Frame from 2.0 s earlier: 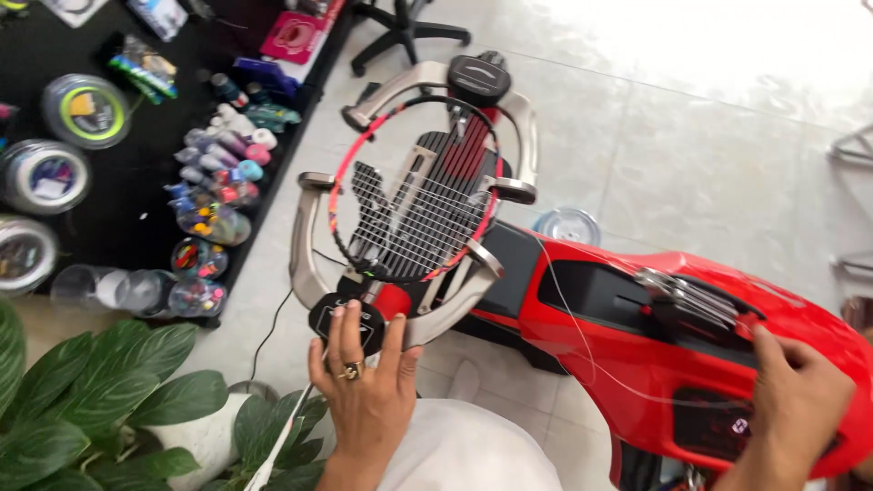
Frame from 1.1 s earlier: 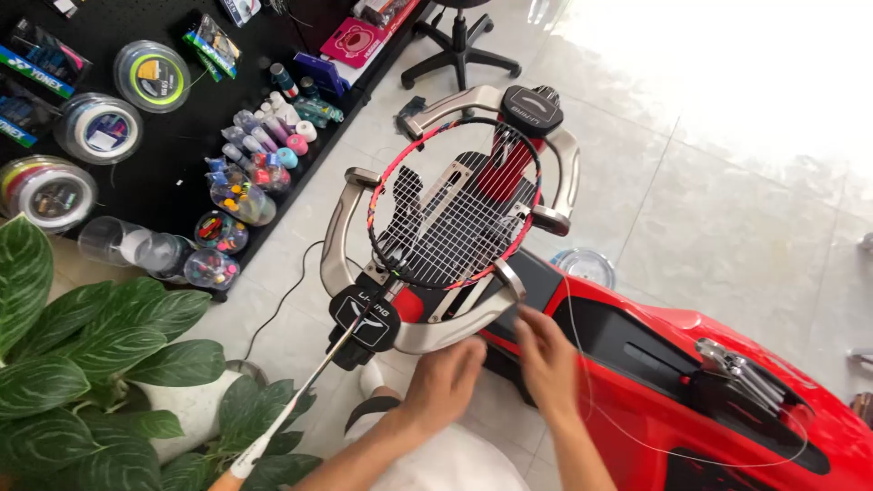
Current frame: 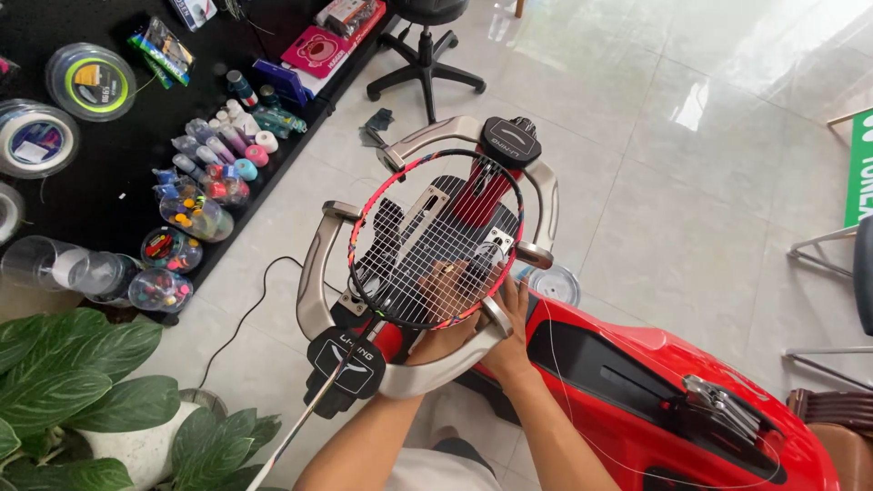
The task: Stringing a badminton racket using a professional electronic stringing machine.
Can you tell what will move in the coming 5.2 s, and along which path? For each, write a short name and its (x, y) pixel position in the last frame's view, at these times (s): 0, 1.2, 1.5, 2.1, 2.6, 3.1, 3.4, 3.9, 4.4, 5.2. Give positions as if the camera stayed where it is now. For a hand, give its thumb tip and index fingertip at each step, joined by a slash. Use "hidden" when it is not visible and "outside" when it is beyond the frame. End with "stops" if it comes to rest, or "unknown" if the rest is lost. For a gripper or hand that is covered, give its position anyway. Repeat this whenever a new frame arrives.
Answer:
black string clamp: (480, 266) (474, 277) (469, 282) (466, 287) (463, 254) (470, 272) (470, 276) stops
left hand: (480, 311)/(475, 275) (478, 309)/(471, 273) (475, 302)/(477, 283) (440, 306)/(440, 289) (467, 291)/(459, 258) (457, 303)/(464, 284) (465, 306)/(467, 283) (466, 307)/(469, 280) (466, 303)/(466, 277) (454, 326)/(451, 305)
right hand: (467, 315)/(471, 285) (462, 325)/(466, 287) (463, 321)/(473, 278) (479, 298)/(480, 272) (498, 321)/(493, 305) (474, 295)/(471, 279) (471, 295)/(467, 287) (471, 296)/(466, 286) (471, 297)/(467, 291) (474, 299)/(472, 294)

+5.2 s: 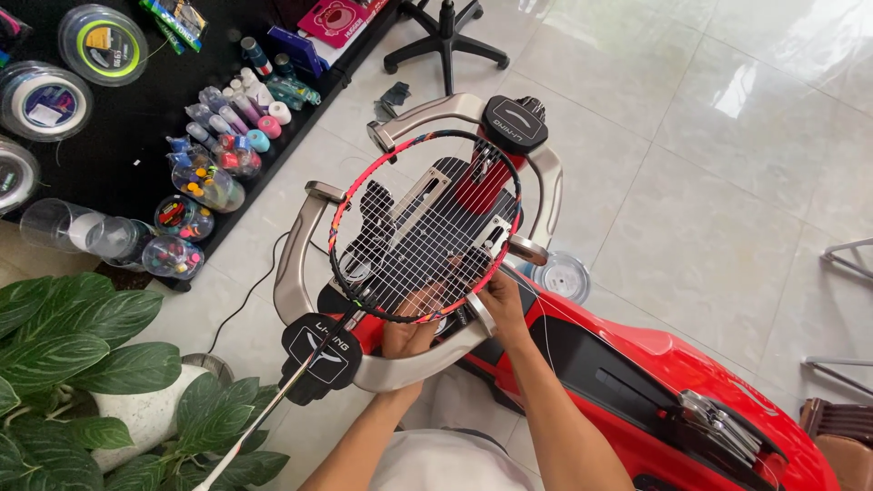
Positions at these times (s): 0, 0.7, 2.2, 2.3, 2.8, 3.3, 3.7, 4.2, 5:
red and black badminton racket: (426, 225) (426, 225) (426, 225) (426, 225) (418, 227) (425, 220) (418, 214) (415, 209) (412, 223)
silver racket mounting turntable: (421, 243) (421, 243) (421, 243) (421, 243) (416, 245) (423, 233) (413, 225) (409, 217) (404, 242)
thin white racket string: (550, 352) (550, 352) (550, 352) (550, 352) (555, 435) (472, 391) (472, 391) (474, 360) (478, 312)
black string clamp: (472, 267) (470, 270) (351, 194) stops
left hand: (446, 314)/(445, 292) (437, 319)/(435, 294) (460, 363)/(444, 331) (468, 390)/(463, 364) (409, 373)/(388, 335) (309, 286)/(319, 265) (311, 251)/(321, 227) (312, 198)/(324, 177) (395, 281)/(392, 224)
right hand: (473, 285)/(471, 280) (469, 283)/(466, 281) (775, 474)/(844, 469) (763, 470)/(837, 467) outside/(762, 457) outside (429, 298)/(445, 259) (368, 286)/(399, 245) (540, 317)/(521, 289)

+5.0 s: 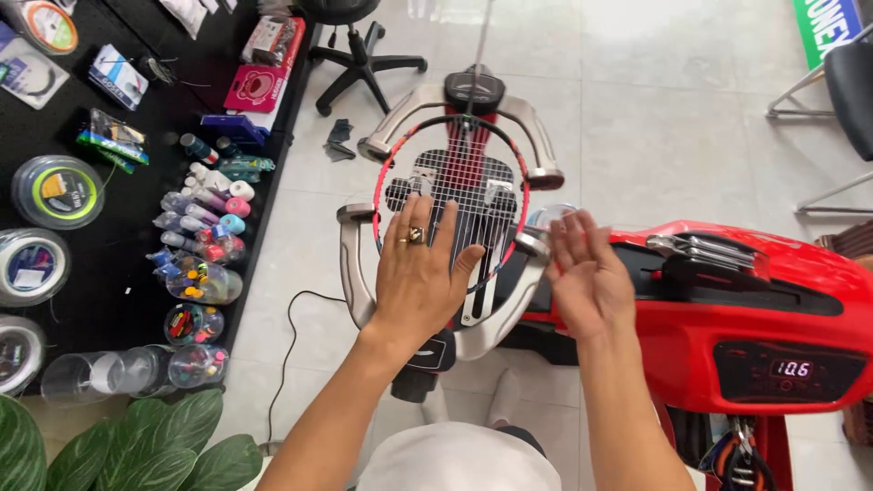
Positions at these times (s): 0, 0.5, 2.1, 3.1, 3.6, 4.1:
red and black badminton racket: (450, 205) (467, 203) (470, 203) (469, 206) (466, 203) (461, 202)
silver racket mounting turntable: (450, 225) (464, 223) (467, 220) (462, 224) (462, 219) (454, 218)
thin white racket string: (546, 252) (553, 258) (551, 294) (659, 312) (664, 330) (668, 349)
left hand: (478, 247)/(448, 203) (473, 262)/(450, 223) (458, 252)/(437, 252) (453, 252)/(430, 257) (453, 250)/(431, 256) (456, 251)/(446, 224)
right hand: (606, 226)/(573, 214) (645, 246)/(623, 246) (827, 371)/(808, 365) (777, 377)/(783, 381) unknown

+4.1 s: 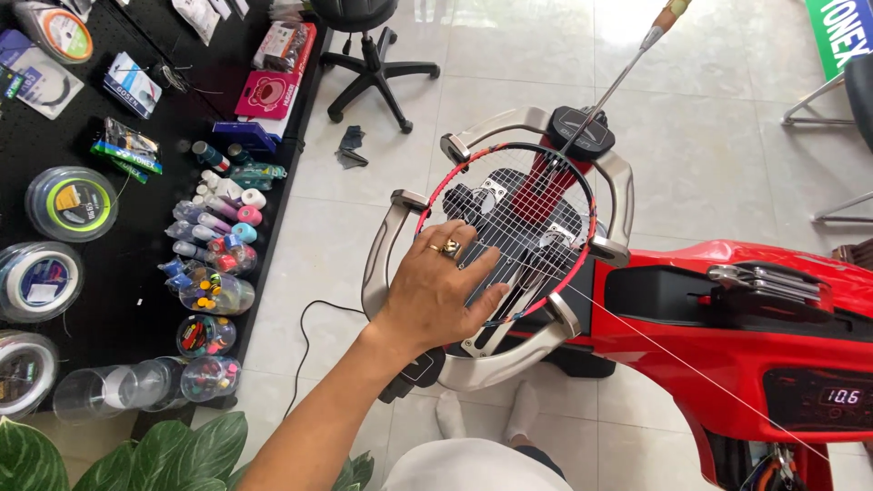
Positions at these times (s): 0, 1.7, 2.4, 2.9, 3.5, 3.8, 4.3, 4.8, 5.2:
red and black badminton racket: (506, 235) (524, 239) (544, 263) (544, 263) (533, 248) (526, 238) (531, 240) stops
silver racket mounting turntable: (499, 251) (521, 254) (549, 275) (549, 275) (538, 261) (531, 251) (535, 252) stops
thin white racket string: (696, 368) hidden (533, 434) (519, 434) (520, 320) (511, 304) (508, 312) stops
left hand: (503, 287)/(491, 257) (526, 296)/(522, 244) (507, 366)/(518, 336) (472, 345)/(470, 328) (514, 345)/(507, 343) (508, 329)/(501, 325) (501, 328)/(496, 319) (501, 324)/(497, 316) (503, 317)/(496, 309)

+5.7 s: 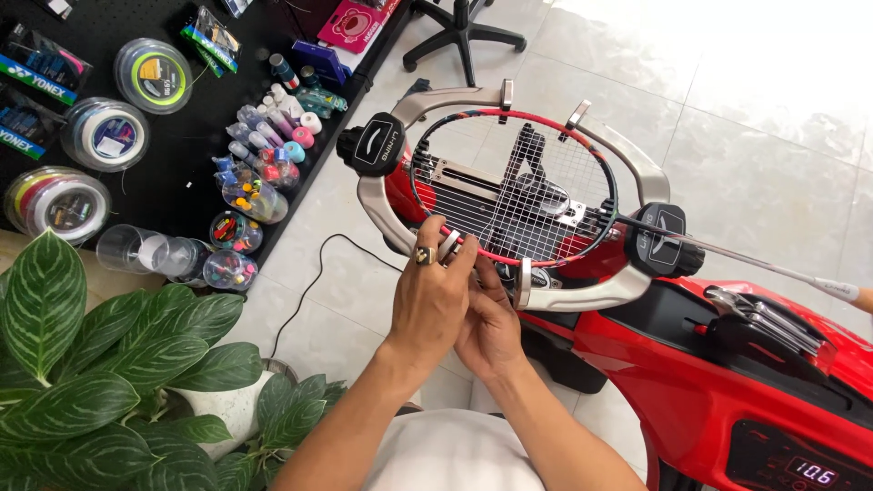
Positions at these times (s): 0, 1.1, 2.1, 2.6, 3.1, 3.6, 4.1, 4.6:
red and black badminton racket: (514, 187) (528, 186) (506, 158) (511, 156) (511, 149) stops
silver racket mounting turntable: (514, 199) (529, 199) (504, 168) (509, 163) (510, 157) stops
thin white racket string: (476, 270) (483, 272) (467, 274) (474, 278) (486, 277) (487, 279) stops
left hand: (460, 267)/(468, 234) (474, 278)/(481, 237) (443, 251)/(479, 228) (442, 267)/(481, 233) (446, 270)/(486, 229) (448, 268)/(487, 221) (452, 259)/(486, 214) (457, 251)/(486, 209)
right hand: (466, 293)/(474, 253) (462, 304)/(476, 240) (458, 304)/(480, 236) (459, 315)/(478, 248) (462, 316)/(484, 251) (462, 309)/(485, 251) (462, 296)/(482, 239) (467, 294)/(478, 246)

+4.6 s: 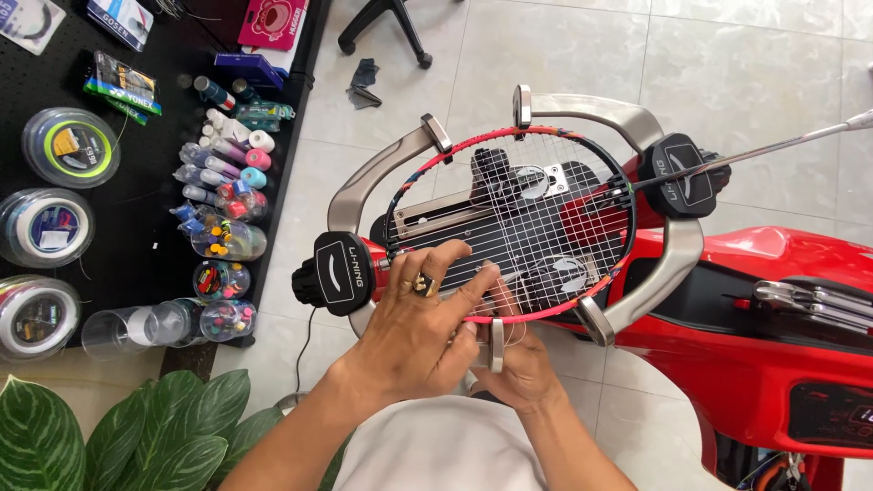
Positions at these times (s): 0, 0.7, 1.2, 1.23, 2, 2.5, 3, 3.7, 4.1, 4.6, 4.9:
thin white racket string: (516, 334) (519, 342) (517, 344) (517, 344) (522, 343) (526, 343) (532, 344) (540, 343) stops
left hand: (467, 327)/(487, 267) (469, 321)/(482, 259) (476, 319)/(480, 250) (476, 318)/(480, 249) (476, 302)/(475, 233) (470, 283)/(473, 222) (482, 288)/(472, 217) (478, 272)/(471, 213) (481, 273)/(468, 207) (475, 258)/(466, 201) (477, 257)/(465, 196)
right hand: (488, 346)/(483, 277) (487, 322)/(484, 261) (489, 311)/(476, 256) (487, 311)/(476, 256) (477, 298)/(477, 243) (464, 297)/(479, 236) (476, 281)/(478, 230) (476, 279)/(485, 231) (480, 274)/(482, 223) (479, 266)/(480, 221) (480, 254)/(478, 208)

